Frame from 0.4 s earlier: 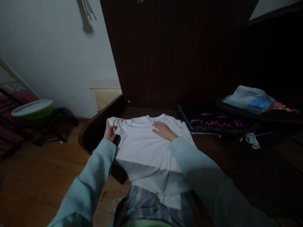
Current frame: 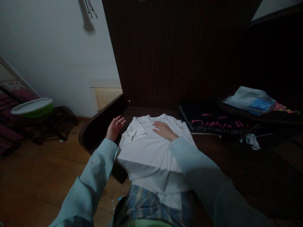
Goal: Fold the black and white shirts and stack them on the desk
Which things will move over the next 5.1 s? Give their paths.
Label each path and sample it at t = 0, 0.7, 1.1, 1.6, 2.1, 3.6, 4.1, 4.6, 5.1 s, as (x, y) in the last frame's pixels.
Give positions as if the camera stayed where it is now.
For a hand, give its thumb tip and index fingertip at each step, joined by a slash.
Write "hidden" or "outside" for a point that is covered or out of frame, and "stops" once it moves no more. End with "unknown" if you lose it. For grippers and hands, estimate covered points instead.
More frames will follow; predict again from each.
left hand: (116, 118)/(122, 117) (122, 136)/(120, 136) (123, 135)/(121, 134) (120, 136)/(120, 135) (125, 140)/(129, 136) (120, 138)/(124, 137) (122, 138)/(127, 135) (125, 139)/(127, 135) (128, 140)/(126, 138)

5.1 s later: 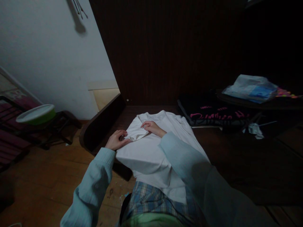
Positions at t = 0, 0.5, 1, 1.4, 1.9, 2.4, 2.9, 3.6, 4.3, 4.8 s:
left hand: (129, 139)/(127, 137) (121, 138)/(123, 134) (122, 137)/(122, 137) (124, 136)/(126, 136) (121, 135)/(125, 136) (121, 136)/(126, 136) (121, 136)/(126, 136) (123, 135)/(126, 136) (127, 138)/(127, 134) (128, 138)/(127, 134)
right hand: (145, 130)/(141, 128) (145, 130)/(142, 130) (146, 127)/(143, 130) (146, 127)/(143, 129) (137, 130)/(137, 134) (133, 142)/(130, 144) (133, 145)/(130, 145) (134, 137)/(134, 141) (143, 130)/(143, 126) (145, 128)/(142, 121)

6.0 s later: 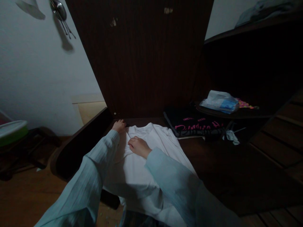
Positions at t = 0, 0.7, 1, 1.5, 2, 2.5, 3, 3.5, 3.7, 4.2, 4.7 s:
white T-shirt: (143, 168) (145, 170) (144, 169) (142, 169) (134, 170) (133, 172) (132, 172) (130, 172) stops
left hand: (125, 126)/(125, 128) (128, 137)/(128, 132) (122, 137)/(121, 133) (112, 141)/(112, 136) (137, 131)/(137, 126) (138, 137)/(137, 132) (137, 137)/(135, 132) (134, 136)/(132, 131) stops
right hand: (131, 145)/(129, 147) (130, 146)/(126, 146) (140, 144)/(136, 137) (163, 130)/(158, 127) (160, 133)/(157, 128) (161, 133)/(160, 127) (162, 133)/(162, 131) (165, 133)/(164, 128) (162, 134)/(162, 130) (167, 137)/(166, 136) (162, 137)/(161, 138)

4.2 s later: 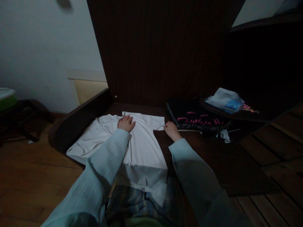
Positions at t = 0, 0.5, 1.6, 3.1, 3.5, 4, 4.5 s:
right hand: (166, 127)/(165, 126) (161, 126)/(161, 127) (162, 124)/(160, 119) (141, 135)/(138, 123) (150, 124)/(150, 127) (140, 133)/(138, 125) (142, 135)/(141, 128)

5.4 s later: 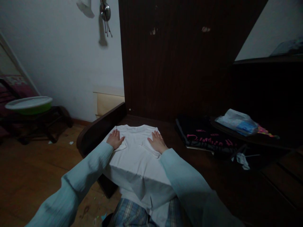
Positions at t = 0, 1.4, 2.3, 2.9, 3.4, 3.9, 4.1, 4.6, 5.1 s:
white T-shirt: (137, 163) (149, 162) (148, 163) (148, 163) (148, 161) stops
left hand: (124, 137)/(119, 132) (137, 129)/(134, 125) (139, 130)/(134, 125) (131, 136)/(131, 134) (133, 139)/(132, 132) (130, 129)/(129, 128) (128, 129)/(124, 134) (128, 134)/(124, 137) (122, 150)/(123, 142)
right hand: (148, 139)/(152, 134) (159, 135)/(166, 130) (160, 135)/(166, 130) (162, 141)/(166, 139) (162, 145)/(164, 137) (167, 136)/(166, 135) (167, 137)/(167, 141) (169, 142)/(171, 145) (171, 162)/(172, 152)

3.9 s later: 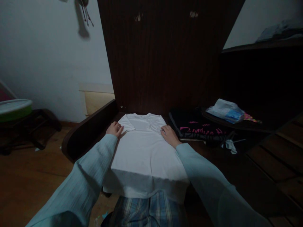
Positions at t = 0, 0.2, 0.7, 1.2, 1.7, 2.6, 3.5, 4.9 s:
white T-shirt: (144, 155) (144, 155) (144, 155) (143, 156) (144, 156) (143, 156) (147, 156) (152, 157)
left hand: (122, 127)/(121, 126) (120, 127)/(117, 133) (120, 132)/(117, 136) (116, 149)/(117, 141) (116, 151)/(116, 142) (113, 131)/(108, 126) (133, 134)/(132, 132) (128, 180)/(134, 169)
right hand: (160, 130)/(160, 129) (161, 132)/(161, 135) (163, 136)/(166, 138) (166, 155)/(166, 145) (168, 157)/(167, 146) (147, 139)/(145, 135) (134, 131)/(132, 126) unknown

